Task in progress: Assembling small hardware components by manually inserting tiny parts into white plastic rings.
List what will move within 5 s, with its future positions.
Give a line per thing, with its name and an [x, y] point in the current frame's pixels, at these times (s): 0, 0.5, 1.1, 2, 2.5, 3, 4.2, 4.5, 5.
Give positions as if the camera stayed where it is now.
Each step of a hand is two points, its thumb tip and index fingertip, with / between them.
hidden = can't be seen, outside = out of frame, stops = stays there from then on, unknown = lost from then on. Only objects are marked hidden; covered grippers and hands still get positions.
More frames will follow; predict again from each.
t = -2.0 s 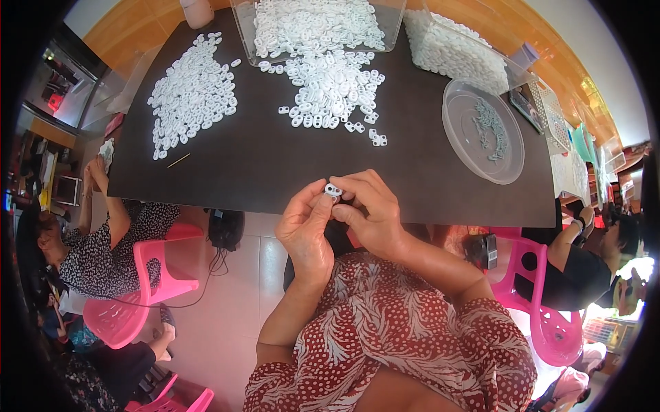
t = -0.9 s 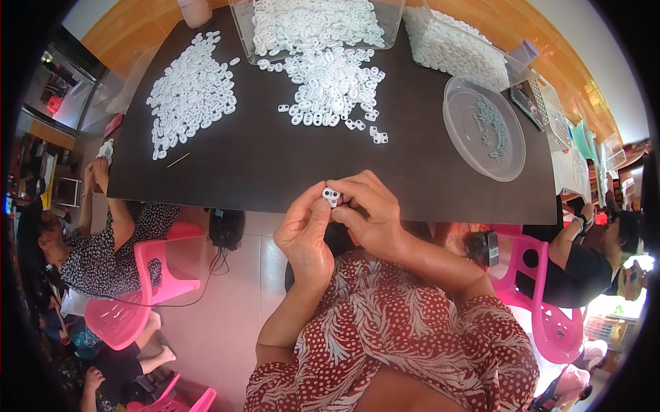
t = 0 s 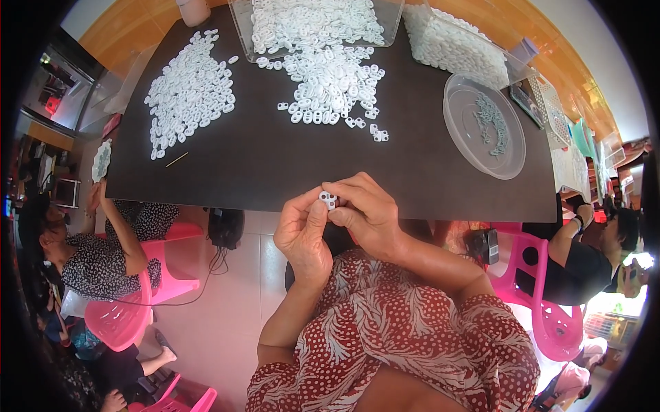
white plastic cord lock assembly: [327, 200] [327, 201] [330, 204] [326, 209] [325, 211] [324, 214] [346, 193] [408, 130] [469, 18]
left hand: [319, 202]/[319, 192] [317, 204]/[317, 191] [319, 210]/[319, 198] [317, 214]/[318, 198] [315, 216]/[317, 201] [314, 218]/[317, 206] [324, 202]/[326, 183] [283, 133]/[286, 110] [306, 125]/[315, 110]
right hand: [334, 210]/[330, 186] [333, 213]/[330, 186] [332, 212]/[332, 189] [329, 217]/[330, 193] [327, 220]/[330, 199] [322, 221]/[328, 201] [347, 197]/[352, 185] [414, 132]/[417, 125] [469, 18]/[470, 12]

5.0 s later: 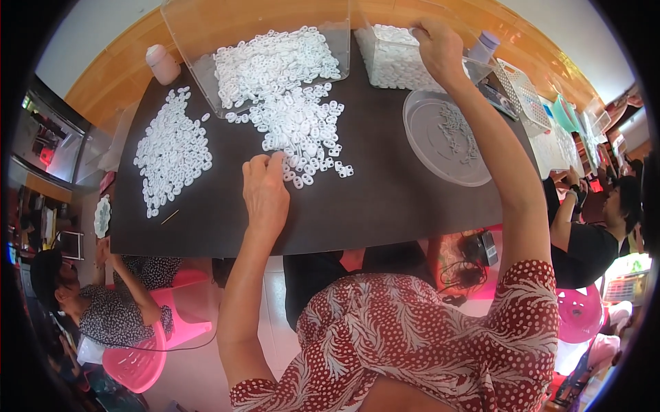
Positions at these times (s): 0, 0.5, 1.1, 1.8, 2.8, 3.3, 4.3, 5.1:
white two-hole plastic insert: hidden hidden [324, 181] [327, 220] [338, 231] [338, 234] [325, 232] [323, 235]
left hand: [276, 173]/[282, 158] [341, 184]/[345, 178] [319, 181]/[317, 170] [327, 221]/[325, 218] [333, 226]/[331, 224] [338, 233]/[336, 226] [326, 233]/[325, 228] [323, 237]/[321, 231]
right hand: [413, 31]/[413, 24] [400, 55]/[398, 46] [376, 169]/[374, 162] [382, 182]/[384, 178] [449, 152]/[448, 149] [443, 154]/[443, 153] [342, 232]/[338, 225] [334, 235]/[332, 227]

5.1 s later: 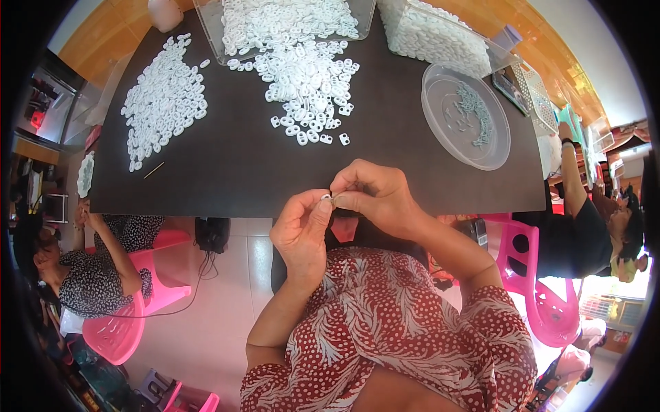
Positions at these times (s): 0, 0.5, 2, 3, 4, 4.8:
white two-hole plastic insert: [327, 198] [325, 200] [287, 189] [286, 189] [293, 194] [293, 197]
tiny metal spring: [333, 198] [330, 198] [293, 186] [293, 185] [298, 188] [297, 191]
white oval plastic ring shell: [302, 138] [302, 138] [301, 136] [302, 157] [304, 176] [299, 182]
left hand: [327, 200]/[325, 194] [324, 203]/[321, 195] [287, 192]/[283, 179] [286, 192]/[283, 181] [293, 196]/[290, 185] [294, 198]/[291, 188]
right hand: [338, 199]/[337, 190] [335, 200]/[337, 191] [309, 139]/[311, 134] [309, 160]/[307, 152] [310, 172]/[307, 167] [307, 179]/[302, 174]

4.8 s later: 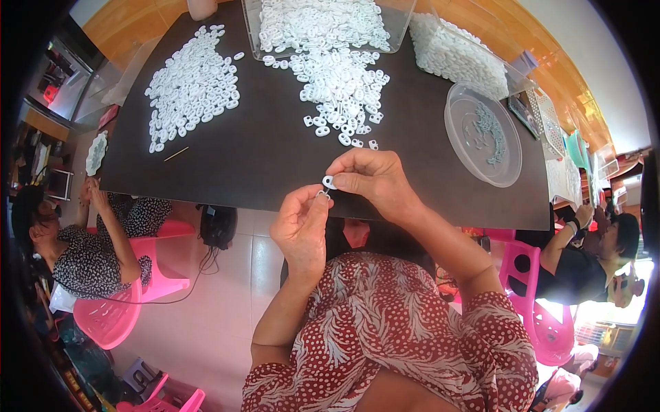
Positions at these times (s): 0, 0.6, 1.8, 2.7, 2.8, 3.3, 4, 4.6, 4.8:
white two-hole plastic insert: [322, 195] [321, 195] [327, 194] [329, 199] [328, 201] [324, 205] [332, 211] stops
white oval plastic ring shell: [329, 181] [324, 188] [327, 188] [327, 192] [326, 195] [322, 198] [331, 206] [336, 212] [335, 210]
left hand: [323, 196]/[320, 187] [322, 196]/[315, 181] [321, 193]/[317, 178] [318, 200]/[319, 181] [317, 201]/[317, 183] [312, 205]/[312, 191] [319, 215]/[321, 199] [327, 221]/[327, 205] [327, 218]/[326, 205]
right hand: [337, 179]/[333, 174] [332, 186]/[329, 183] [335, 200]/[330, 183] [336, 202]/[332, 181] [333, 204]/[332, 183] [328, 210]/[328, 186] [327, 215]/[335, 195] [334, 220]/[338, 199] [334, 216]/[339, 197]

